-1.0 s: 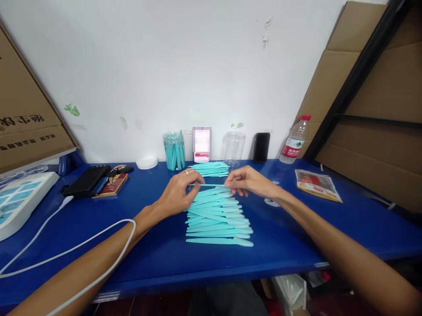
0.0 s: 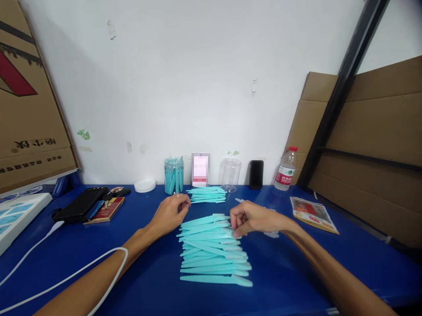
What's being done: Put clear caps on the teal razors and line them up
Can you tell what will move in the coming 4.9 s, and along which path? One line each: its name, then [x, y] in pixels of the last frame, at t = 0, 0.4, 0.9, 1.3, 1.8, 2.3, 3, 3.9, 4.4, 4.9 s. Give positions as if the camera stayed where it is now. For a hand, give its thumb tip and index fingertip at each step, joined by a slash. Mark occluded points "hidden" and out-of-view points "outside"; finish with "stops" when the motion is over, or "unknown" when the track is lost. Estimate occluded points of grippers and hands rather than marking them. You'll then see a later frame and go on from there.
teal razor: hidden hidden [202, 205] [202, 208] [196, 201] [201, 202] [209, 204] [204, 202] [203, 219] [203, 219]
clear razor cap: hidden [241, 201] [241, 201] [241, 201] [239, 196] [231, 196] [229, 196] [230, 200] [223, 214] [220, 216]
left hand: [186, 204]/[190, 208] [189, 207]/[201, 202] [190, 208]/[195, 207] [188, 206]/[187, 210] [186, 201]/[185, 208] [192, 203]/[191, 210] [195, 207]/[193, 213] [186, 196]/[184, 198] [189, 202]/[187, 201] [185, 207]/[191, 201]
right hand: [236, 237]/[237, 232] [258, 190]/[253, 188] [257, 193]/[253, 192] [248, 197]/[245, 195] [242, 197]/[239, 197] [236, 195]/[237, 194] [232, 190]/[237, 197] [233, 202]/[236, 200] [226, 216]/[228, 212] [230, 202]/[231, 205]

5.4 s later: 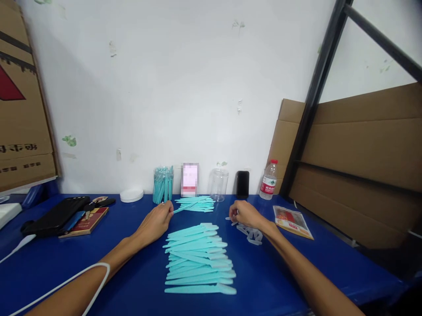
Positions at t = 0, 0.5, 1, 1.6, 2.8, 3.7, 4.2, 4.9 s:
teal razor: [183, 208] [194, 212] [198, 214] [194, 213] [197, 224] [199, 217] [196, 227] hidden
clear razor cap: [229, 219] [220, 207] [213, 210] [218, 203] [214, 219] [213, 215] [214, 237] hidden
left hand: [173, 212]/[172, 216] [182, 215]/[181, 219] [183, 218]/[183, 222] [184, 214]/[183, 218] [187, 215]/[184, 222] [190, 216]/[187, 223] [189, 224]/[186, 224] [179, 204]/[181, 205]
right hand: [234, 219]/[232, 218] [220, 205]/[221, 205] [215, 210]/[216, 209] [221, 200]/[222, 203] [216, 216]/[219, 219] [214, 212]/[216, 213] [213, 240]/[219, 240] [221, 265]/[219, 272]

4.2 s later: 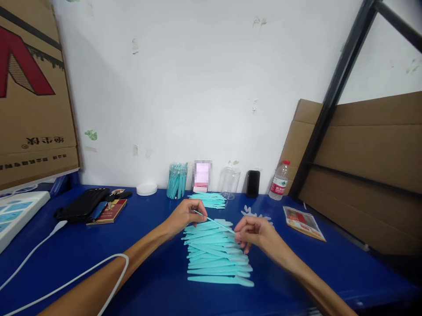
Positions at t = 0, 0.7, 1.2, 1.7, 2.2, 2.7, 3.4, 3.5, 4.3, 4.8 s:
clear razor cap: hidden hidden hidden hidden hidden hidden [239, 195] [235, 197] [223, 206] [221, 206]
left hand: [209, 219]/[205, 219] [196, 200]/[196, 200] [193, 209]/[196, 208] [187, 213]/[201, 207] [194, 213]/[196, 209] [192, 209]/[191, 215] [196, 207]/[193, 208] [195, 206]/[193, 208] [197, 205]/[194, 210] [198, 208]/[200, 212]
right hand: [234, 235]/[238, 235] [241, 259]/[239, 265] [247, 220]/[247, 225] [239, 192]/[238, 194] [247, 194]/[246, 197] [247, 200]/[252, 203] [240, 198]/[237, 195] [239, 198]/[236, 197] [224, 205]/[224, 206] [221, 206]/[223, 207]

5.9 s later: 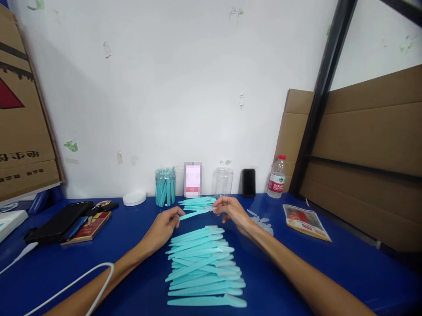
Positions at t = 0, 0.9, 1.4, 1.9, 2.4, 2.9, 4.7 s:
teal razor: [194, 213] [189, 221] hidden hidden hidden hidden hidden
clear razor cap: [212, 209] [205, 218] hidden hidden hidden hidden hidden
clear razor cap: hidden hidden hidden hidden [239, 216] [213, 215] [213, 213]
left hand: [180, 215]/[183, 218] [190, 224]/[189, 224] [185, 216]/[189, 214] [182, 223]/[191, 212] [187, 224]/[189, 221] [185, 220]/[182, 219] unknown
right hand: [214, 211]/[215, 207] [214, 219]/[212, 218] [224, 208]/[219, 207] [224, 205]/[218, 201] [242, 218]/[243, 216] [218, 216]/[215, 216] [215, 216]/[214, 211]

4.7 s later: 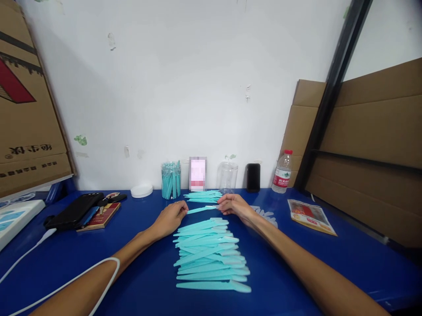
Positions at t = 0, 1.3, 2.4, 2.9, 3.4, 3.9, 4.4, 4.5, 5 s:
teal razor: [202, 209] [200, 225] hidden hidden hidden hidden hidden hidden hidden
clear razor cap: [218, 206] [217, 220] hidden hidden hidden hidden hidden hidden hidden
bunch of uncapped teal razors: [204, 197] [204, 197] hidden [212, 201] [206, 203] stops
right hand: [220, 209]/[219, 204] [227, 194]/[225, 199] [243, 187]/[238, 187] [256, 195]/[252, 196] [251, 203]/[252, 198] [250, 202]/[251, 198] [250, 202]/[251, 197] [250, 201]/[251, 197] [233, 191]/[232, 191]

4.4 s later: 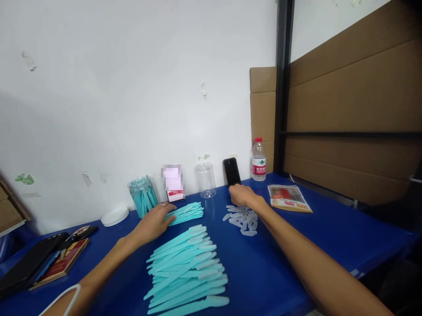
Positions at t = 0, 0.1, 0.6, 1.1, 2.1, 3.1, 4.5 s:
teal razor: hidden hidden [181, 209] [181, 198] [184, 198] [184, 199] [179, 206]
clear razor cap: hidden hidden [208, 197] [200, 202] [191, 214] [190, 211] [224, 220]
left hand: [176, 215]/[177, 210] [174, 218]/[176, 213] [174, 222]/[173, 218] [172, 221]/[170, 215] [174, 224]/[172, 218] [175, 224]/[174, 217] [167, 217]/[170, 225]
right hand: [230, 201]/[231, 196] [229, 201]/[231, 196] [209, 196]/[208, 196] [203, 199]/[203, 199] [191, 211]/[193, 209] [194, 212]/[193, 209] [228, 215]/[223, 215]

